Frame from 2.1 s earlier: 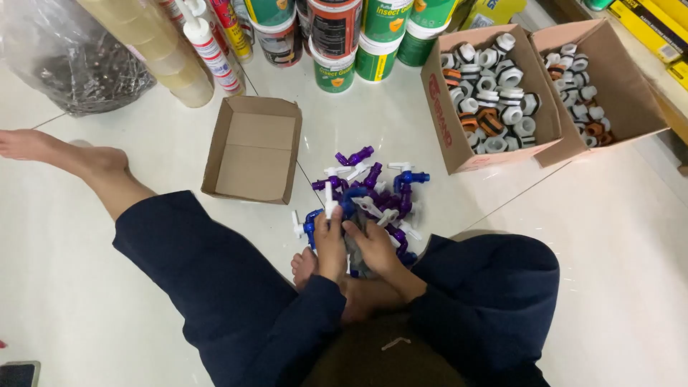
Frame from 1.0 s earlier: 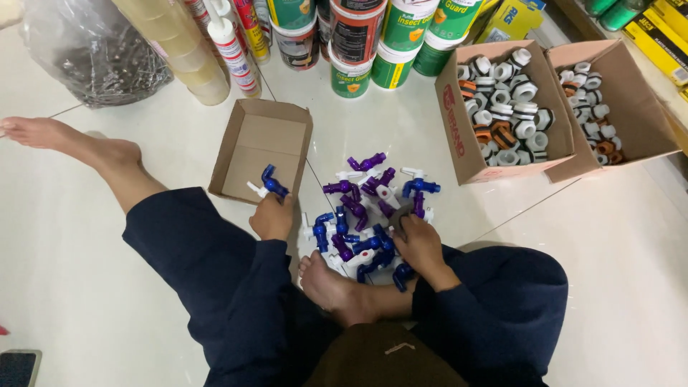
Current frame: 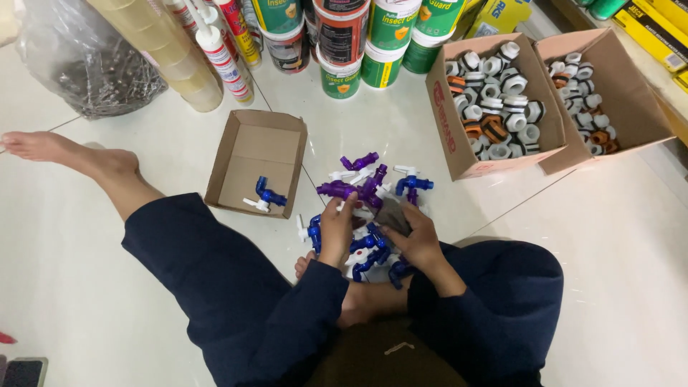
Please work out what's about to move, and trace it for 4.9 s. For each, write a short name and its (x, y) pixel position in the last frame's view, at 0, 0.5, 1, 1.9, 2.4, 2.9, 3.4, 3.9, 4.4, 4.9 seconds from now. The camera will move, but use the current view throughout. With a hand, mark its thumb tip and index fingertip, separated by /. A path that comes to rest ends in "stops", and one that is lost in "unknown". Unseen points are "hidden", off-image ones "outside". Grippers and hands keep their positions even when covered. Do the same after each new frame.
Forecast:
grey cloth: (392, 216) (377, 210) (378, 205) (392, 190) (390, 172) (385, 193) (385, 197) (382, 195) (386, 218) (377, 226)
purple plastic tap with white handle: (368, 196) (360, 196) (362, 182) (368, 191) (364, 194) (352, 180) (368, 198) (352, 192) (358, 191) (352, 189)
left hand: (351, 193)/(352, 201) (363, 212)/(357, 204) (364, 200)/(360, 188) (351, 180)/(354, 191) (351, 196)/(365, 200) (337, 189)/(342, 187) (355, 194)/(358, 196) (356, 196)/(358, 195) (361, 197)/(361, 187) (345, 202)/(348, 189)
right hand: (380, 227)/(388, 209) (370, 204)/(383, 211) (385, 176)/(387, 202) (385, 172)/(378, 166) (378, 167)/(381, 167) (390, 181)/(391, 170) (369, 193)/(374, 190) (370, 199)/(380, 210) (383, 197)/(381, 197) (382, 209)/(371, 207)

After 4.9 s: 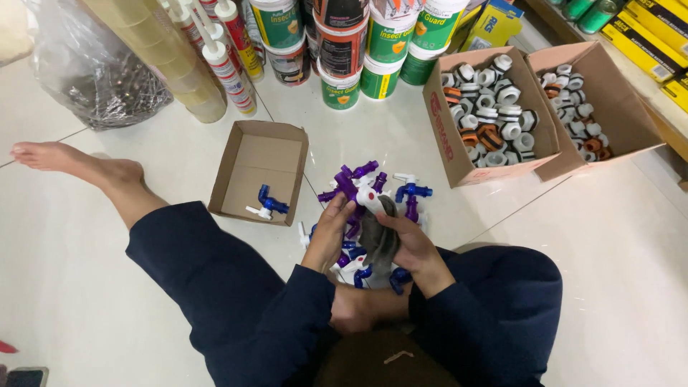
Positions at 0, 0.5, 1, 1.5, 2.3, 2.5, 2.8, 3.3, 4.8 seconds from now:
grey cloth: (378, 231) (391, 226) (392, 227) (385, 219) (386, 201) (381, 193) (391, 199) (388, 221) (395, 214)
purple plastic tap with white handle: (355, 193) (303, 189) (272, 189) (288, 181) stops
blue plastic tap with white handle: hidden (376, 242) (376, 242) (379, 225) (379, 227) (380, 226) (385, 219) (378, 204) (362, 208)
left hand: (347, 208)/(350, 195) (301, 194)/(304, 195) (273, 196)/(263, 196) (363, 228)/(363, 229) (374, 225)/(365, 220) (385, 227)/(376, 219) (379, 226)/(373, 217) (373, 216)/(363, 208) (356, 215)/(364, 222)
right hand: (383, 214)/(373, 212) (379, 212)/(386, 225) (375, 228)/(397, 224) (383, 220)/(386, 215) (402, 200)/(387, 195) (384, 200)/(384, 214) (416, 192)/(399, 194) (390, 215)/(381, 202) (378, 216)/(382, 208)

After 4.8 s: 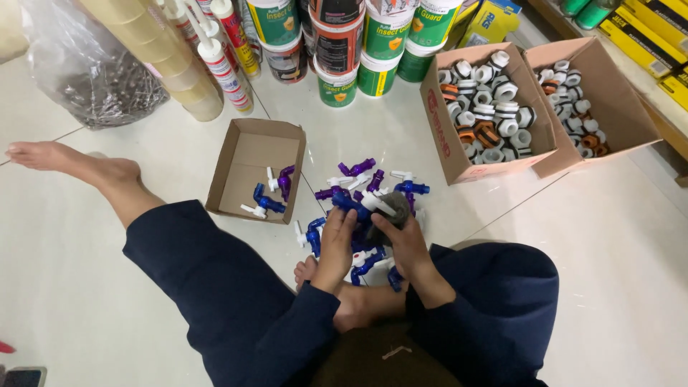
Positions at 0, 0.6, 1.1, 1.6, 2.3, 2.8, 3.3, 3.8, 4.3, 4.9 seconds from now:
grey cloth: (391, 212) (381, 232) (373, 206) (370, 248) (361, 215) (403, 214) (407, 226) (403, 227) (394, 209) (404, 193)
blue plastic tap with white handle: (358, 206) (344, 213) (348, 207) (347, 213) (338, 211) (281, 193) (245, 195) stops
blue plastic tap with white handle: (313, 235) (313, 235) (313, 235) (313, 235) (313, 235) (313, 235) (313, 235) (320, 232) (368, 212) (403, 230)
left hand: (352, 213)/(360, 221) (340, 217)/(345, 214) (358, 213)/(353, 224) (340, 215)/(354, 207) (342, 223)/(345, 223) (281, 190)/(283, 203) (312, 216)/(304, 215) (310, 233)/(301, 232) (353, 211)/(351, 205) (388, 229)/(390, 213)
right hand: (375, 215)/(379, 206) (365, 228)/(371, 223) (357, 204)/(358, 214) (374, 217)/(364, 214) (347, 229)/(355, 240) (420, 192)/(407, 194) (424, 204)/(412, 206) (420, 206)/(409, 205) (412, 204)/(397, 203) (397, 193)/(396, 204)

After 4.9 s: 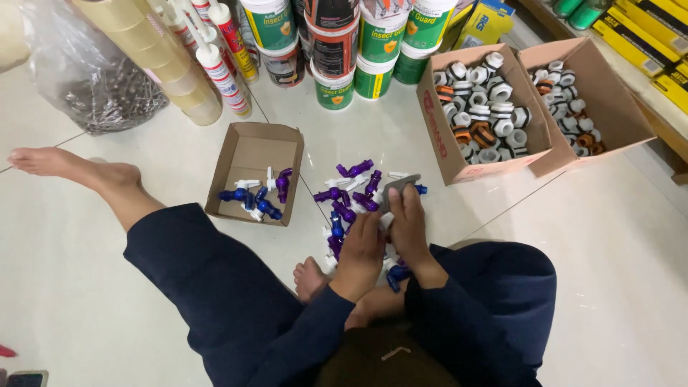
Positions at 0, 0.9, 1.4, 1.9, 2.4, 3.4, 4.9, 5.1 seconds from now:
grey cloth: (398, 191) (394, 208) (398, 210) (387, 239) (391, 208) (387, 239) (399, 236) (400, 234)
blue plastic tap with white handle: (384, 219) (378, 201) (367, 199) (369, 201) (352, 217) (360, 230) (236, 155) (236, 155)
left hand: (382, 227)/(383, 211) (368, 218)/(372, 208) (355, 215)/(360, 206) (352, 209)/(351, 199) (343, 211)/(349, 212) (361, 222)/(359, 231) (272, 193)/(273, 193) (323, 239)/(320, 239)
right hand: (390, 191)/(390, 203) (365, 216)/(378, 217) (379, 226)/(382, 213) (364, 221)/(375, 228) (381, 223)/(375, 211) (382, 230)/(376, 225) (411, 219)/(409, 211) (410, 215)/(409, 211)

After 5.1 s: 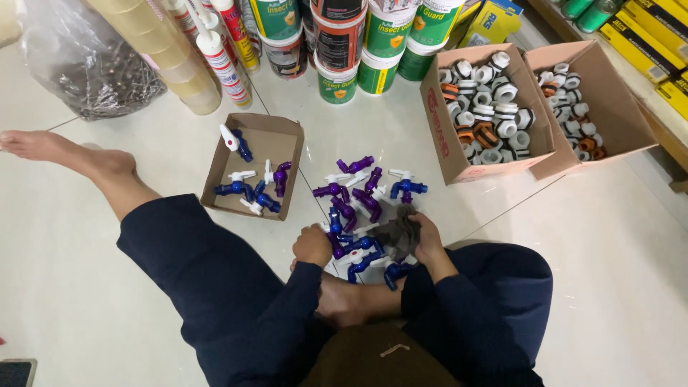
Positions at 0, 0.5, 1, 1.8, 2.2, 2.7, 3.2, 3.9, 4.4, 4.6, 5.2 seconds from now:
grey cloth: (399, 232) (398, 234) (396, 235) (387, 187) (392, 213) (382, 218) (375, 225) (406, 226) (382, 213) (406, 197) (379, 202)
purple plastic tap with white handle: (337, 247) (334, 241) (319, 228) (361, 219) (370, 232) (366, 208) (349, 199) (382, 214) (356, 199) (371, 202) (350, 203)
left hand: (322, 235)/(319, 236) (341, 239)/(322, 235) (323, 228)/(312, 221) (368, 219)/(358, 215) (356, 219)/(360, 220) (352, 214)/(363, 227) (320, 207)/(328, 210) (366, 223)/(368, 218) (373, 216)/(354, 209) (371, 220)/(363, 215) (363, 223)/(371, 217)
right hand: (410, 214)/(409, 210) (404, 211)/(402, 208) (409, 214)/(401, 212) (379, 196)/(378, 176) (390, 204)/(381, 204) (365, 214)/(365, 208) (378, 209)/(374, 210) (394, 226)/(399, 215) (393, 219)/(381, 207) (394, 211)/(390, 193) (370, 220)/(372, 216)

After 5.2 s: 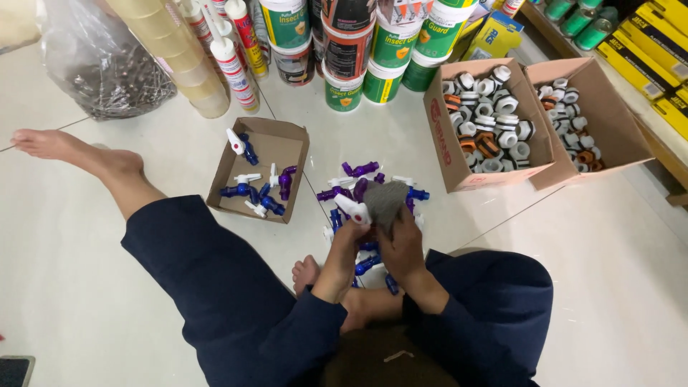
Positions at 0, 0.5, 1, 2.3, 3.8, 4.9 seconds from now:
grey cloth: (385, 202) (386, 220) (385, 265) (411, 230) (392, 223) (385, 198)
purple plastic tap with white handle: (357, 202) (349, 196) (368, 208) (257, 174) stops
blue plastic tap with white handle: (335, 220) (335, 220) (335, 220) (335, 220) (362, 213) (379, 230)
left hand: (368, 223)/(376, 217) (336, 208)/(342, 197) (360, 218)/(369, 207) (321, 209)/(317, 206) (350, 225)/(350, 208) (367, 241)/(370, 221)
right hand: (375, 219)/(377, 216) (392, 226)/(389, 218) (383, 213)/(372, 233) (416, 212)/(417, 216) (406, 219)/(393, 209) (392, 208)/(383, 205)

